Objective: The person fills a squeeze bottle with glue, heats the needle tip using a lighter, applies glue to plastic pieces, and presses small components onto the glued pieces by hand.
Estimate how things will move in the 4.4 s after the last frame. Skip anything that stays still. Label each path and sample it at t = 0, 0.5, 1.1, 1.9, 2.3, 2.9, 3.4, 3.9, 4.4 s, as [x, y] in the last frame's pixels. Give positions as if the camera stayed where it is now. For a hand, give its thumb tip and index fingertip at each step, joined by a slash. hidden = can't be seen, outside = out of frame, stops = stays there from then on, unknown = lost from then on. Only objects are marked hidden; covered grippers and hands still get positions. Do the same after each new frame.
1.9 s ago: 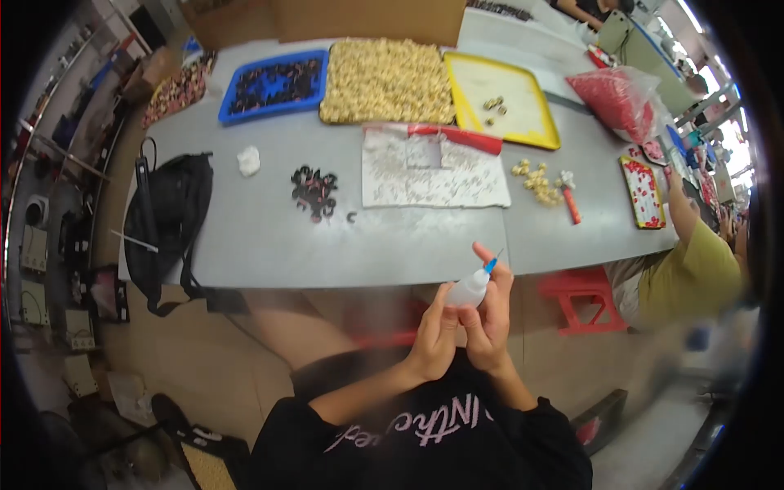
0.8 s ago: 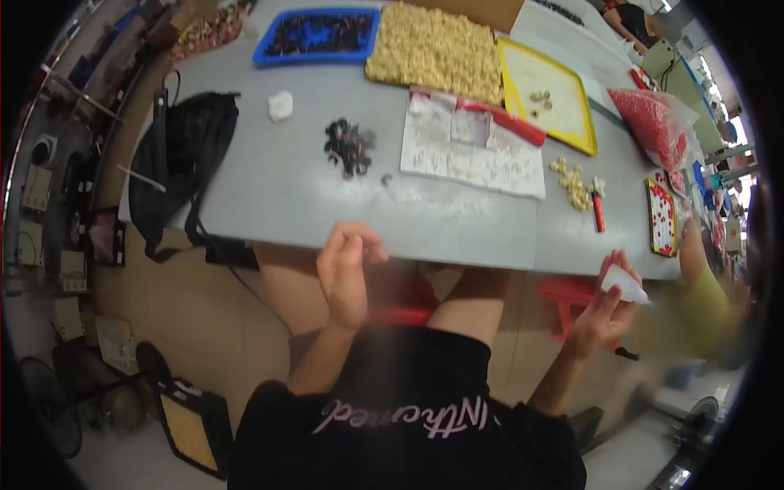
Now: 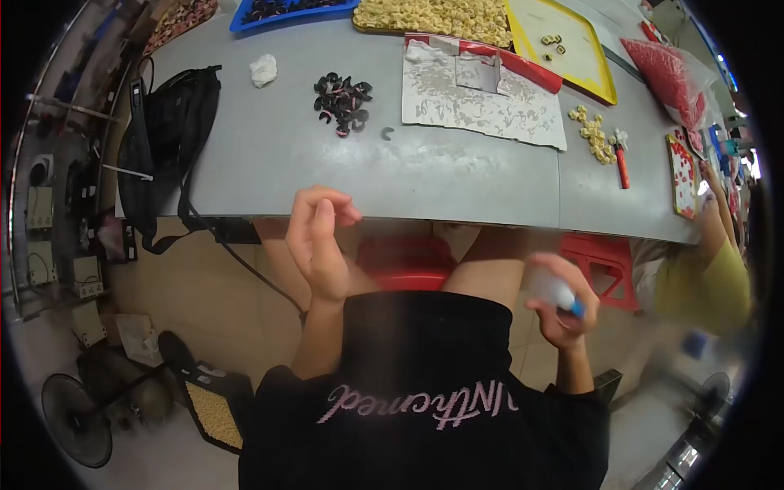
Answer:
white squeeze glue bottle with blue needle tip: [551, 290] [572, 289] [507, 309] [571, 183] [568, 136] [563, 67] [527, 62] [521, 72] [523, 71]
black C-shaped plastic piece: [387, 134] [387, 134] [387, 134] [387, 134] [411, 126] [452, 115] [468, 108] stops
left hand: [323, 203]/[343, 203] [334, 188]/[352, 181] [349, 184]/[364, 174] [385, 145]/[396, 122] [392, 141]/[393, 132] [444, 125]/[452, 108] [466, 117]/[464, 80] [467, 124]/[454, 77] [466, 125]/[454, 78]
right hand: [606, 283]/[616, 242] [595, 296]/[585, 262] [512, 325]/[494, 284] [574, 190]/[576, 172] [584, 130]/[573, 124] [588, 55]/[558, 55] [548, 44]/[522, 51] [544, 51]/[514, 54] [543, 53]/[514, 55]

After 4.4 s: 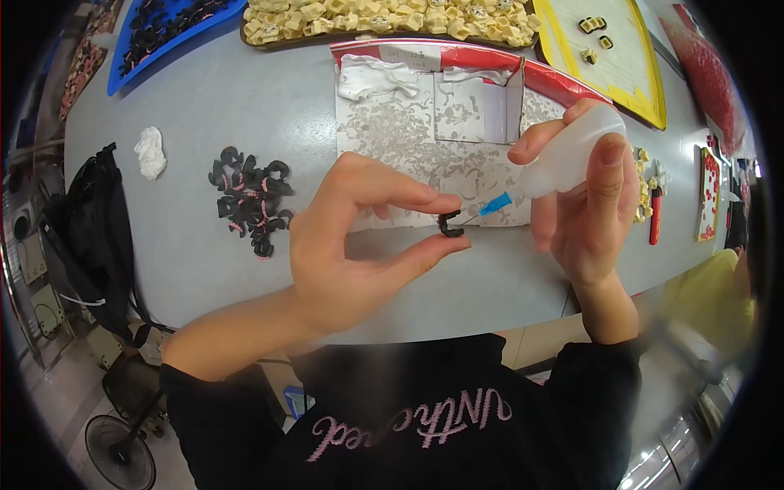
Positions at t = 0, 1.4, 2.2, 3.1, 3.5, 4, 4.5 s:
white squeeze glue bottle with blue needle tip: [571, 154] [564, 165] [563, 166] [570, 158] [584, 138] [618, 300] [539, 349]
left hand: [445, 248]/[421, 193] [443, 248]/[420, 203] [441, 250]/[417, 203] [441, 250]/[417, 203] [445, 246]/[449, 203] [518, 364]/[551, 241] [562, 358]/[559, 315]
right hand: [625, 132]/[556, 102] [624, 147]/[552, 114] [628, 151]/[552, 114] [633, 142]/[558, 113] [638, 119]/[576, 104] [588, 328]/[643, 286] [664, 312]/[680, 300]

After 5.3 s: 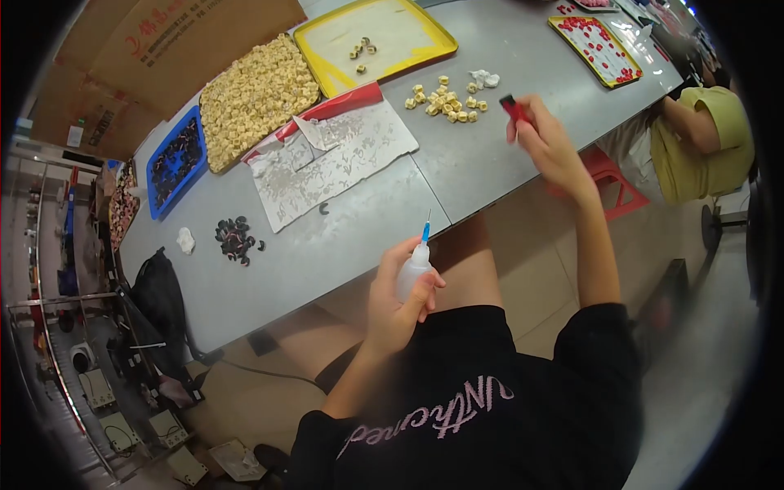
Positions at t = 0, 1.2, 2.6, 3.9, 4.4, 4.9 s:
white squeeze glue bottle with blue needle tip: [415, 273] [407, 291] [405, 290] [408, 291] [407, 289] [413, 293]
red lighter: [516, 111] [450, 246] [453, 245] [453, 247] [455, 241] [495, 204]
left hand: [429, 274]/[423, 244] [422, 291]/[421, 276] [419, 289]/[420, 277] [421, 288]/[423, 277] [420, 288]/[421, 276] [416, 290]/[420, 270]
right hand: [519, 122]/[515, 115] [454, 217]/[453, 255] [453, 216]/[444, 255] [452, 218]/[450, 255] [451, 214]/[447, 250] [525, 192]/[494, 221]

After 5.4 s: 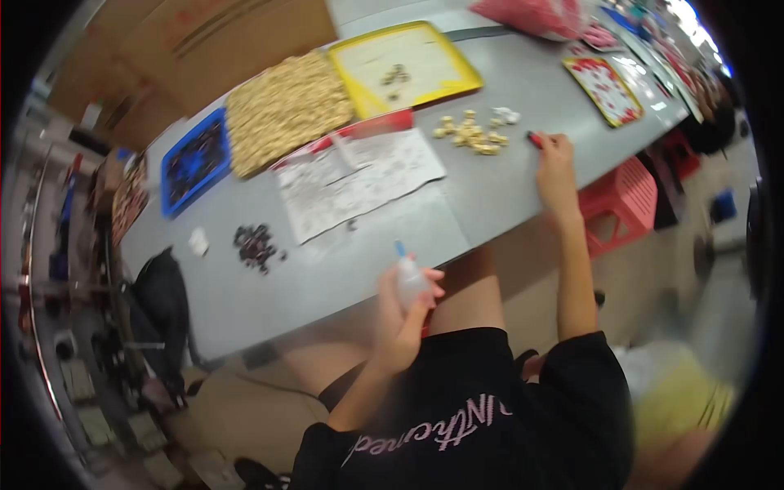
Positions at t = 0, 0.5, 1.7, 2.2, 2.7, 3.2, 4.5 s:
white squeeze glue bottle with blue needle tip: [412, 282] [421, 273] [435, 152] [451, 134] [384, 144] [385, 148] [368, 150]
black C-shaped plastic piece: [350, 225] [350, 225] [344, 224] [335, 217] [334, 199] [335, 204] [345, 208]
left hand: [427, 292]/[409, 255] [436, 285]/[397, 243] [339, 231]/[337, 218] [330, 223]/[324, 211] [332, 206]/[314, 180] [332, 211]/[309, 184] [345, 219]/[304, 189]
right hand: [544, 151]/[541, 132] [427, 289]/[420, 260] [434, 163]/[438, 141] [453, 138]/[456, 121] [376, 141]/[379, 133] [378, 151]/[380, 134] [366, 131]/[366, 134]

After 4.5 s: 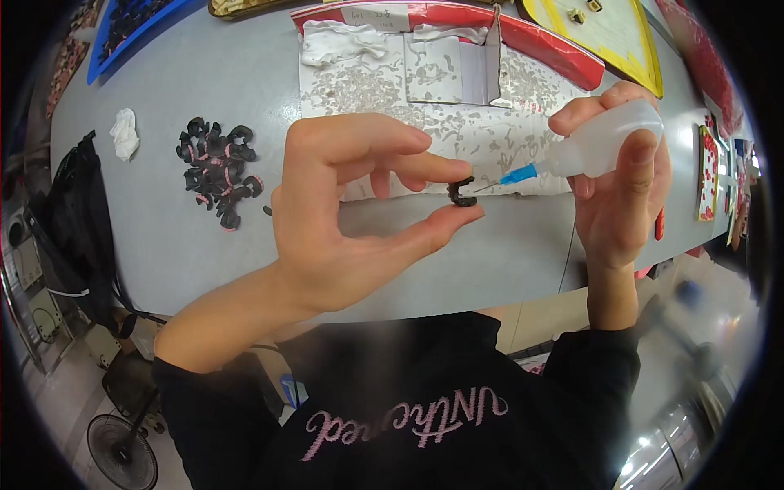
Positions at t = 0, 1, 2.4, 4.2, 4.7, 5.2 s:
white squeeze glue bottle with blue needle tip: [600, 142] [588, 139] [573, 137] [583, 132] stops
left hand: [448, 214]/[408, 136] [452, 222]/[409, 147] [444, 229]/[422, 158] [451, 229]/[427, 153] [449, 230]/[431, 156] unknown
right hand: [654, 140]/[595, 91] [639, 119]/[575, 83] [622, 103]/[557, 86] [626, 105]/[564, 80] unknown

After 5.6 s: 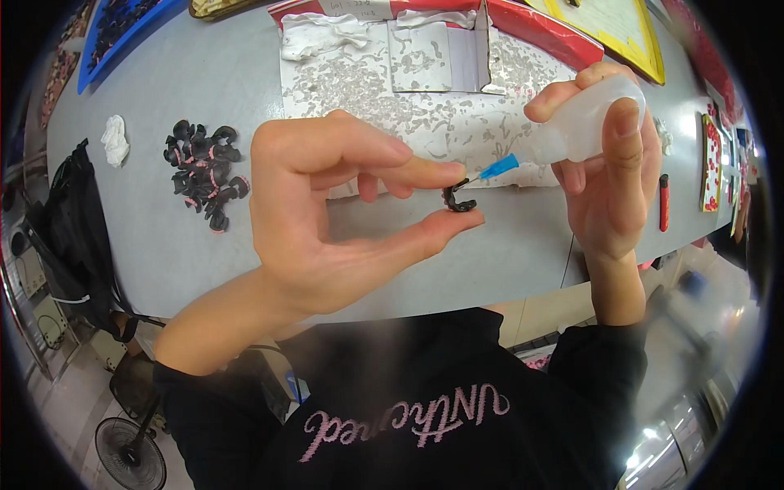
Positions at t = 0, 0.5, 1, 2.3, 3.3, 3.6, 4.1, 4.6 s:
white squeeze glue bottle with blue needle tip: [589, 123] [590, 128] [594, 133] [690, 96] [575, 168] stops
black C-shaped plastic piece: [456, 197] [456, 199] [455, 201] [428, 173] [415, 157] [430, 169] [465, 227] [481, 276]
small cream-yellow plastic component: hidden hidden hidden hidden [635, 122] [661, 163] [591, 240] [518, 279]
left hand: [443, 227]/[408, 150] [442, 230]/[414, 157] [440, 228]/[419, 169] [425, 208]/[333, 128] [417, 182]/[311, 135] [427, 189]/[338, 145] [449, 238]/[401, 205] [463, 282]/[444, 247]

